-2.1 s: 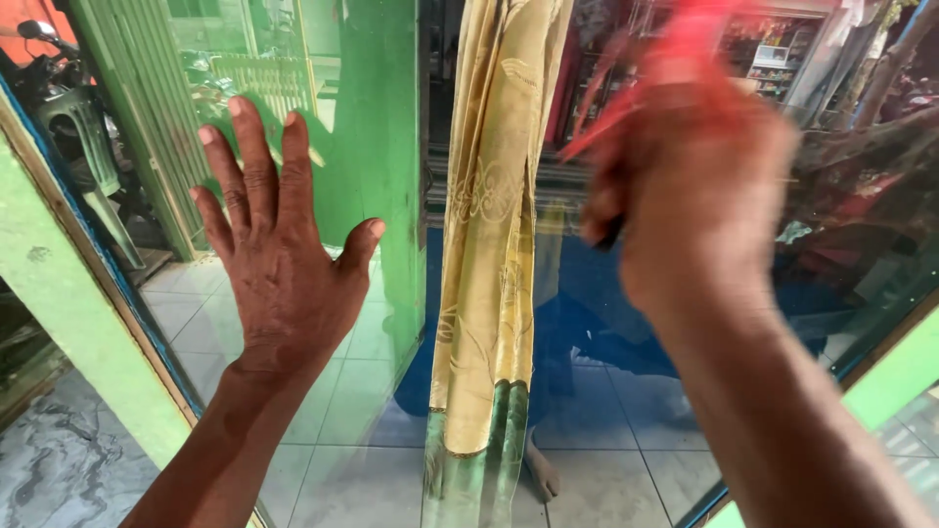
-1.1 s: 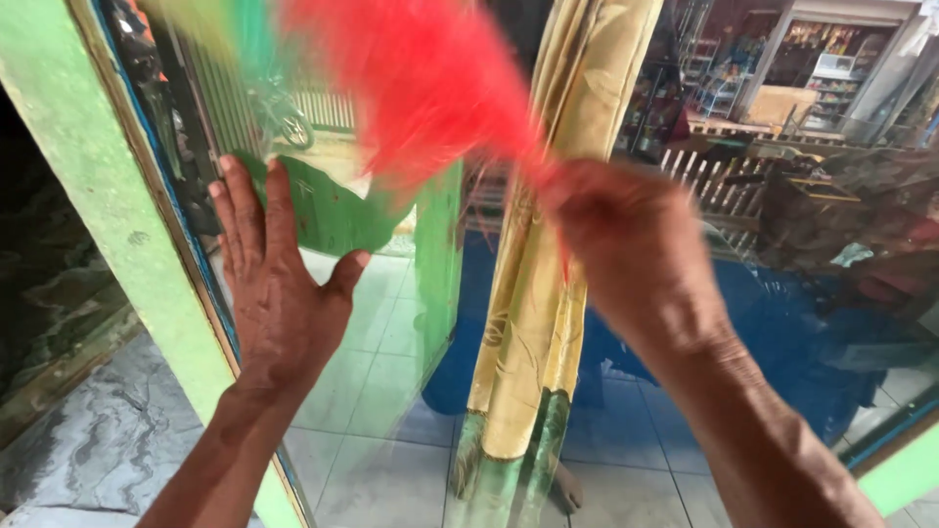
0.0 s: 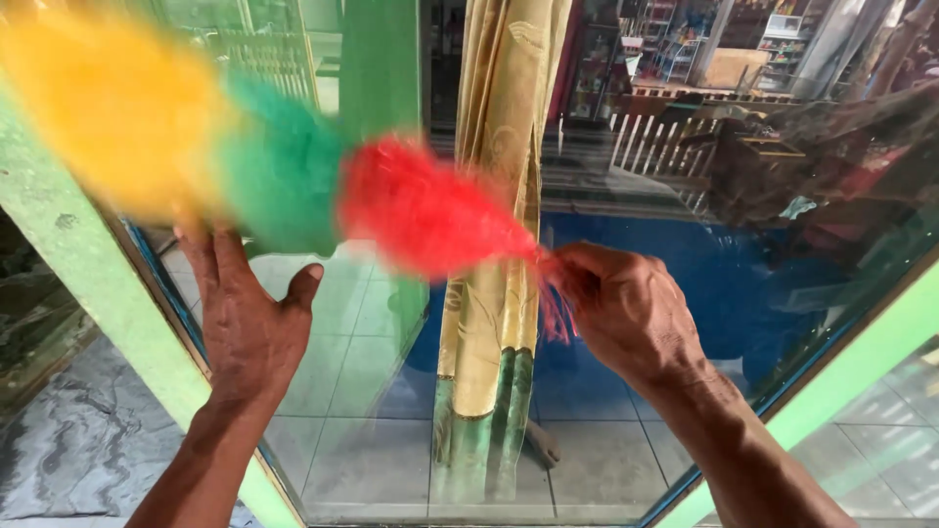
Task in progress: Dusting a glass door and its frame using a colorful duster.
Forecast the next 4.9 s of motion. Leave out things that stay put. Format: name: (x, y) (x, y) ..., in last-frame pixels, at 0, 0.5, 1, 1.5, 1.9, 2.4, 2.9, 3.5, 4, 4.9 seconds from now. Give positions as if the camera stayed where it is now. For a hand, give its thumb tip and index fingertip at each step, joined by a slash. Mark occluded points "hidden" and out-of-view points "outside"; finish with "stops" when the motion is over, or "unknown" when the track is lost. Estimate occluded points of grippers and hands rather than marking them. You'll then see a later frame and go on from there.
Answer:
red, green and yellow feather duster: (301, 176) (318, 154) (739, 130) (620, 155) (636, 135) (681, 133) (837, 195) (741, 246) (726, 174) (560, 203)
left hand: (320, 276)/(229, 209) (308, 291)/(223, 234) (372, 267)/(284, 189) (451, 269)/(392, 181) (463, 272)/(400, 179) (461, 271)/(399, 177) (453, 254)/(405, 162) (407, 284)/(385, 189) (377, 316)/(362, 226) (310, 316)/(309, 248)
right hand: (565, 261)/(553, 261) (563, 278)/(547, 289) (613, 322)/(607, 327) (617, 347)/(610, 365) (666, 334)/(651, 351) (666, 310)/(656, 337) (619, 327)/(600, 342) (539, 300)/(515, 305) (525, 299)/(503, 309) (443, 389)/(434, 416)

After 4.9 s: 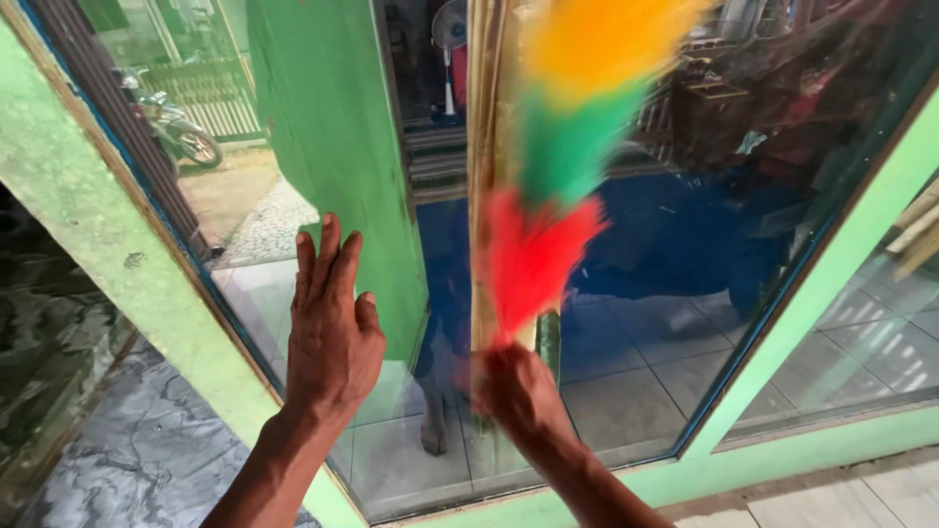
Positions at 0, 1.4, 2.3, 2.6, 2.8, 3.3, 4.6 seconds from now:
red, green and yellow feather duster: (565, 161) (465, 196) (390, 150) (445, 377) (398, 325) (429, 405) (443, 421)
left hand: (366, 300)/(355, 238) (267, 310)/(272, 305) (192, 342)/(223, 333) (201, 335)/(218, 332) (202, 325)/(218, 325) (226, 291)/(225, 286) (282, 290)/(263, 278)
right hand: (491, 349)/(485, 377) (615, 300)/(624, 312) (564, 272)/(563, 285) (574, 338)/(589, 351) (556, 343)/(573, 360) (553, 369)/(577, 386) (562, 370)/(584, 395)

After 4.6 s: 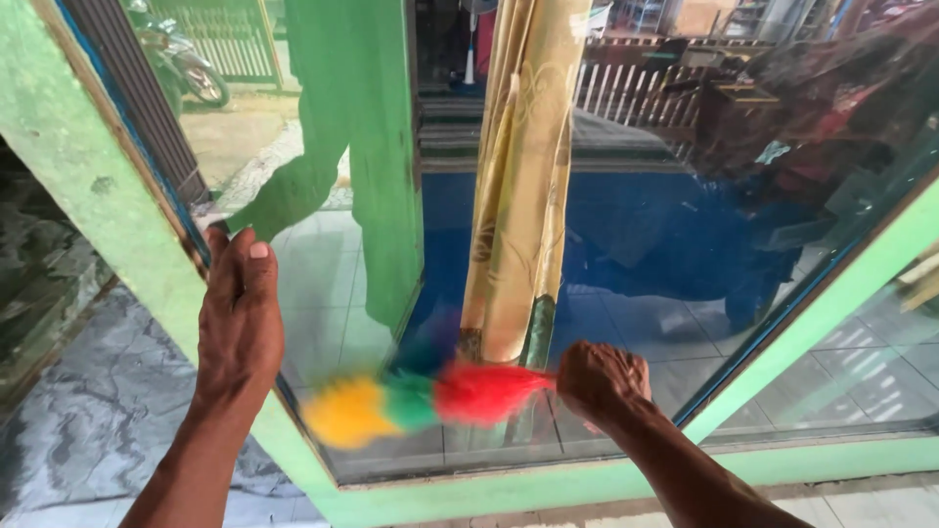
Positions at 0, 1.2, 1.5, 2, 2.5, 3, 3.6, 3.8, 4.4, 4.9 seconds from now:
red, green and yellow feather duster: (423, 399) (530, 191) (561, 201) (822, 204) (738, 323) (738, 304) (754, 123) (751, 316) (794, 283) (703, 326)
left hand: (261, 246)/(245, 229) (270, 239)/(248, 224) (350, 230)/(307, 198) (379, 236)/(335, 209) (406, 247)/(360, 192) (409, 268)/(372, 204) (437, 264)/(410, 180) (446, 265)/(423, 179) (477, 322)/(481, 242) (462, 360)/(464, 289)
right hand: (551, 362)/(571, 391) (673, 347)/(660, 332) (682, 343)/(674, 356) (651, 352)/(629, 373) (598, 349)/(575, 366) (582, 333)/(555, 350) (583, 289)/(568, 308) (617, 308)/(598, 317) (629, 269)/(602, 277) (574, 285)/(554, 291)

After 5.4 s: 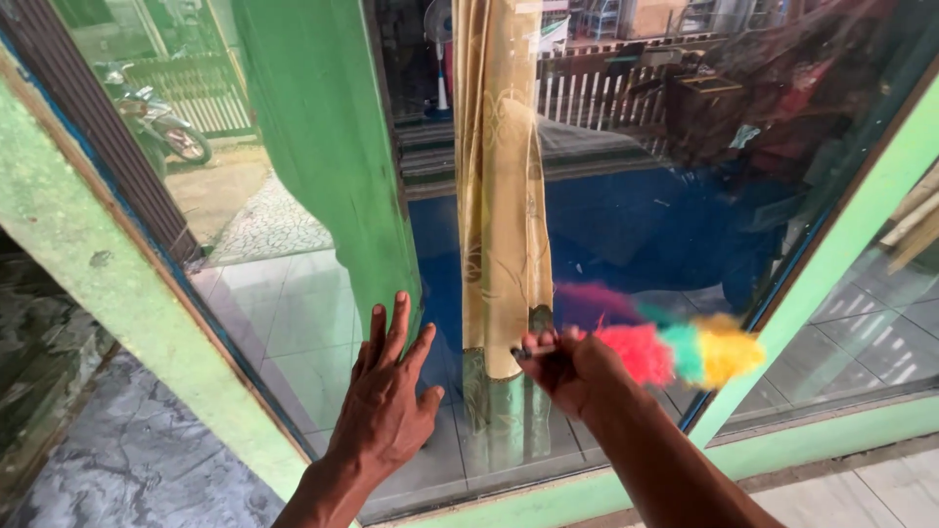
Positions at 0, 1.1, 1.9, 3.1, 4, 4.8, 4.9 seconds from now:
red, green and yellow feather duster: (672, 353) (669, 177) (522, 376) (531, 259) (581, 101) (302, 246) (341, 273)
left hand: (438, 392)/(432, 321) (386, 399)/(380, 326) (300, 381)/(283, 306) (259, 397)/(258, 330) (314, 385)/(301, 314) (299, 374)/(281, 323) (297, 372)/(276, 322)
right hand: (562, 326)/(557, 329) (486, 279)/(457, 289) (420, 329)/(396, 335) (349, 312)/(318, 323) (420, 277)/(399, 295) (451, 338)/(447, 356) (483, 358)/(481, 374)

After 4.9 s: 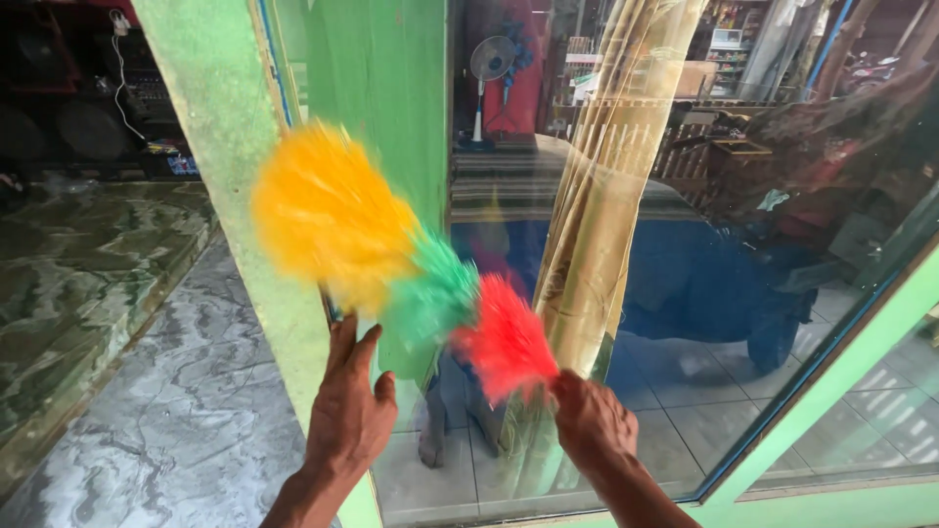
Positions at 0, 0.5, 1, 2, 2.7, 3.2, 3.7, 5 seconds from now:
red, green and yellow feather duster: (425, 286) (627, 169) (541, 141) (704, 128) (736, 106) (850, 88) (928, 80) (555, 135)
left hand: (388, 376)/(374, 327) (379, 350)/(355, 326) (377, 323)/(348, 320) (406, 303)/(387, 301) (439, 286)/(406, 283) (453, 286)/(423, 286) (463, 284)/(426, 289) (474, 259)/(431, 249)
right hand: (559, 380)/(552, 396) (619, 340)/(617, 343) (654, 295)/(642, 307) (721, 292)/(714, 303) (745, 258)/(733, 264) (769, 228)/(754, 247) (813, 177)/(787, 198) (717, 242)/(708, 259)

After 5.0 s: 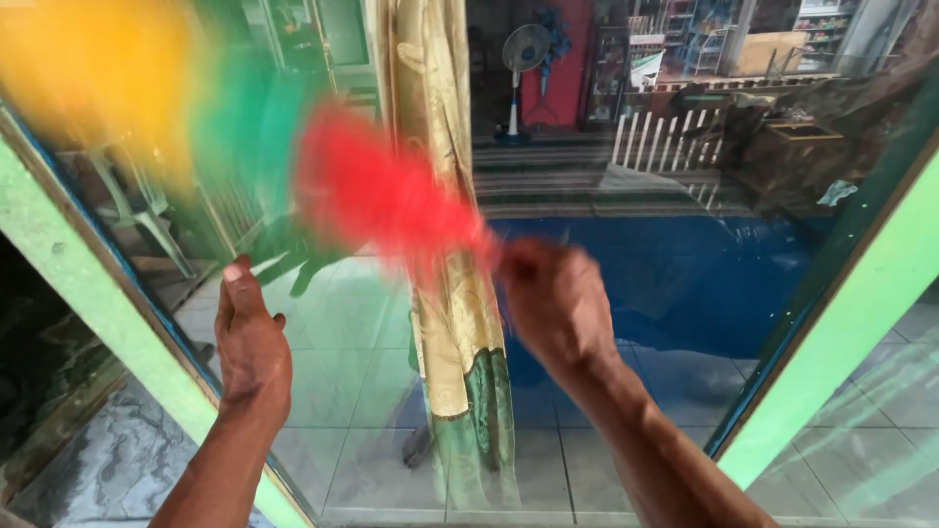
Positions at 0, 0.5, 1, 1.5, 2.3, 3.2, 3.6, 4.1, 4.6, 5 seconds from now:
red, green and yellow feather duster: (279, 147) (376, 70) (469, 70) (474, 77) (542, 408) (616, 127) outside outside outside outside
left hand: (229, 265)/(244, 253) (229, 259)/(236, 247) (290, 225)/(255, 183) (287, 251)/(255, 194) (288, 278)/(271, 228) (413, 280)/(386, 219) (594, 265)/(570, 199) (755, 243)/(737, 172) outside outside
right hand: (506, 258)/(506, 276) (495, 245)/(488, 262) (505, 224)/(489, 245) (449, 208)/(439, 235) (448, 367)/(436, 367) (602, 297)/(585, 301) (908, 245)/(870, 258) outside outside outside

